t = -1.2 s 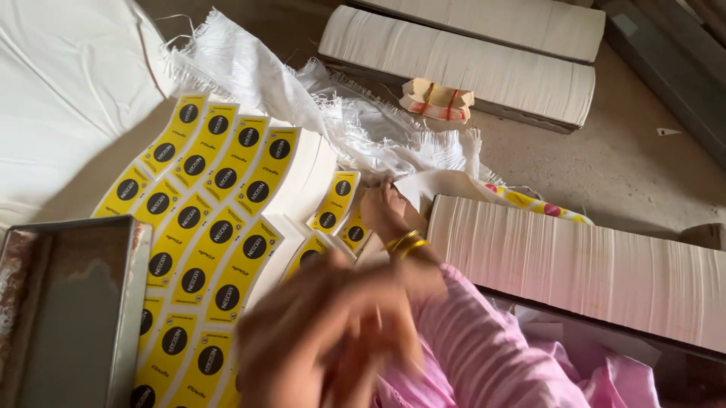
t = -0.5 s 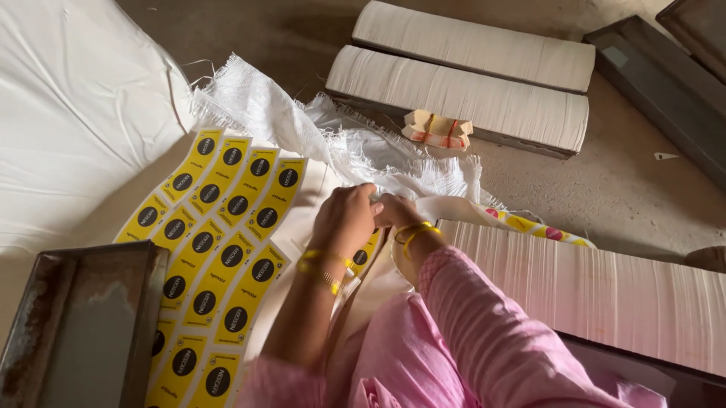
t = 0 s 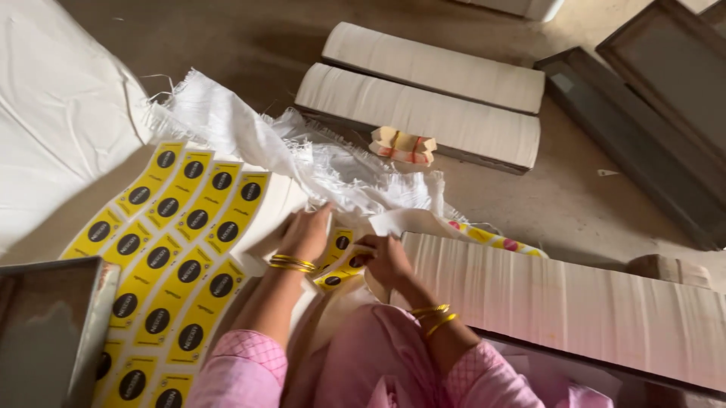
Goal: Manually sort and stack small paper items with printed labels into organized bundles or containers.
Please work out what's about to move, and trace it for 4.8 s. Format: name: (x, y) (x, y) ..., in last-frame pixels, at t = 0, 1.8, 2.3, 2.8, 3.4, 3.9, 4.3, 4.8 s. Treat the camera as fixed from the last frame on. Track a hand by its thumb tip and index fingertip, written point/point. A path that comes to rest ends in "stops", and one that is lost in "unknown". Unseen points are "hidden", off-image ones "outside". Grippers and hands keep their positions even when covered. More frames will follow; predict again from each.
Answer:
stack of yellow Nescafe paper blanks: (341, 272) outside outside outside outside outside outside outside
right hand: (360, 259)/(353, 249) (372, 407)/(368, 369) outside/(386, 406) outside/(396, 401) outside/(412, 402) outside outside outside/(724, 326)

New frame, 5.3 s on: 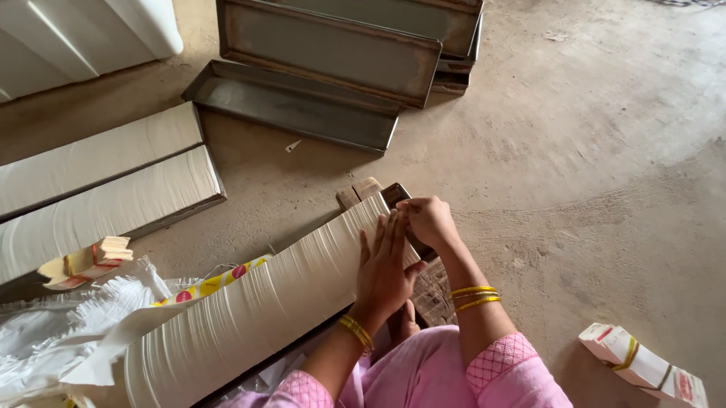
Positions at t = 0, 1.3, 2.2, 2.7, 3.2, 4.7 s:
stack of yellow Nescafe paper blanks: hidden (126, 389) (20, 402) outside outside outside
left hand: (422, 262)/(393, 215) (121, 356)/(126, 354) outside/(0, 379) outside outside outside
right hand: (404, 205)/(399, 205) (413, 223)/(409, 218) (212, 347)/(201, 312) (78, 362)/(76, 365) (72, 375)/(72, 364) (25, 394)/(51, 384)

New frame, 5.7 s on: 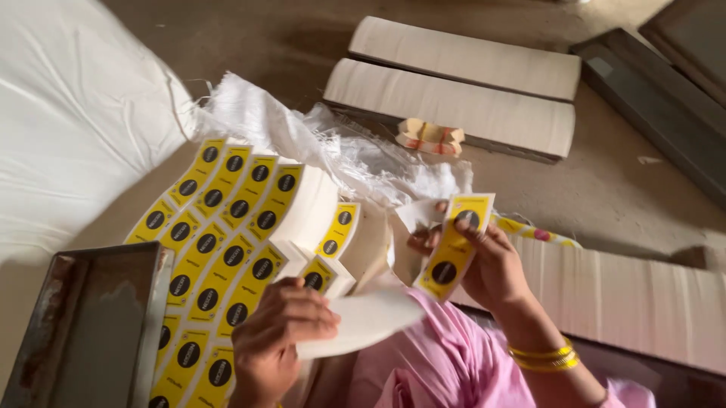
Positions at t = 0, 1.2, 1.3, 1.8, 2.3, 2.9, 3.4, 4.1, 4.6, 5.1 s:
stack of yellow Nescafe paper blanks: (357, 321) (418, 365) (421, 366) (451, 364) (451, 372) (520, 334) outside outside hidden hidden
left hand: (312, 310)/(323, 321) (342, 388)/(338, 349) (349, 395)/(343, 351) (383, 394)/(372, 342) (411, 328)/(409, 315) (497, 320)/(502, 321) outside outside (460, 229)/(453, 213) (342, 216)/(340, 216)
right hand: (465, 222)/(445, 207) (422, 371)/(413, 343) (422, 373)/(411, 345) (421, 375)/(414, 348) (525, 337)/(467, 326) (535, 355)/(531, 342) outside outside outside (713, 289)/(701, 282)

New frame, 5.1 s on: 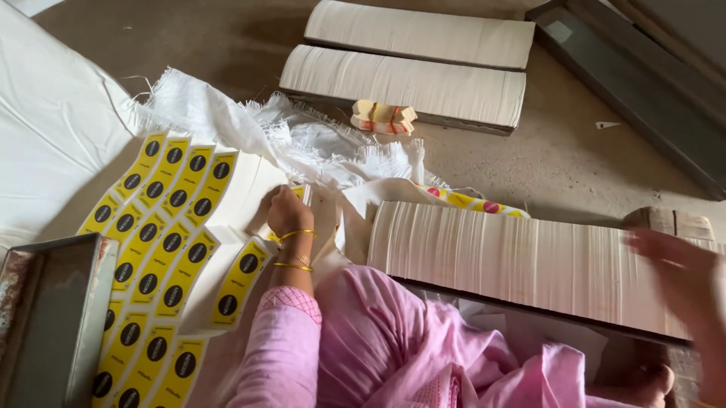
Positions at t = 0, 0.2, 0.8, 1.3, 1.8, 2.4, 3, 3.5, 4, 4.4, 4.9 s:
stack of yellow Nescafe paper blanks: (295, 198) (295, 198) (297, 214) (299, 227) (296, 225) (502, 268) outside outside outside outside (374, 360)
left hand: (293, 198)/(292, 197) (300, 201)/(292, 195) (327, 193)/(310, 173) (281, 181)/(269, 144) (277, 176)/(265, 144) (300, 187)/(295, 167) (175, 318)/(202, 298) outside unknown
right hand: (636, 247)/(630, 243) (434, 232)/(432, 227) (316, 208)/(319, 207) (300, 202)/(306, 200) (296, 226)/(302, 219) (507, 246)/(486, 235) outside outside outside outside (361, 378)/(362, 355)

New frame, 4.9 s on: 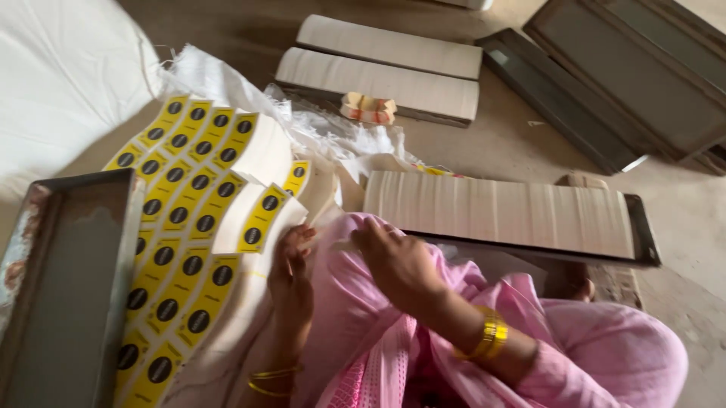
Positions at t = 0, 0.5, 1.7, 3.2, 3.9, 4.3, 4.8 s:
stack of yellow Nescafe paper blanks: (374, 236) (338, 244) (361, 233) (603, 204) (595, 210) hidden hidden
left hand: (302, 250)/(307, 229) (275, 262)/(286, 236) (344, 235)/(348, 215) (610, 243)/(619, 200) (620, 189)/(617, 160) (363, 197)/(362, 187) (301, 177)/(291, 169)
right hand: (364, 251)/(365, 234) (345, 256)/(333, 233) (375, 243)/(375, 229) (625, 200)/(622, 197) (605, 212)/(594, 216) (624, 223)/(625, 218) (547, 200)/(545, 199)

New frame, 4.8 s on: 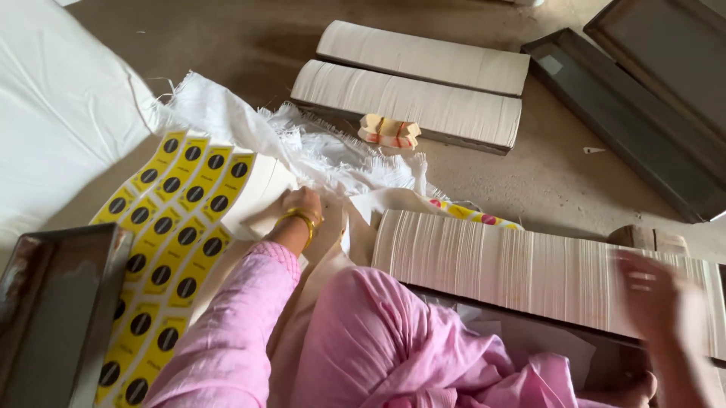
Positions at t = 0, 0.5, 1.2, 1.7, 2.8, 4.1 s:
stack of yellow Nescafe paper blanks: hidden hidden hidden (301, 222) (398, 256) (337, 349)
left hand: (319, 213)/(309, 203) (310, 203)/(308, 203) (317, 194)/(311, 192) (286, 183)/(275, 144) (314, 194)/(308, 165) (320, 366)/(299, 318)
right hand: (619, 268)/(616, 263) (351, 206)/(345, 204) (312, 213)/(309, 201) (304, 204)/(307, 202) (393, 253)/(393, 232) (356, 353)/(350, 328)

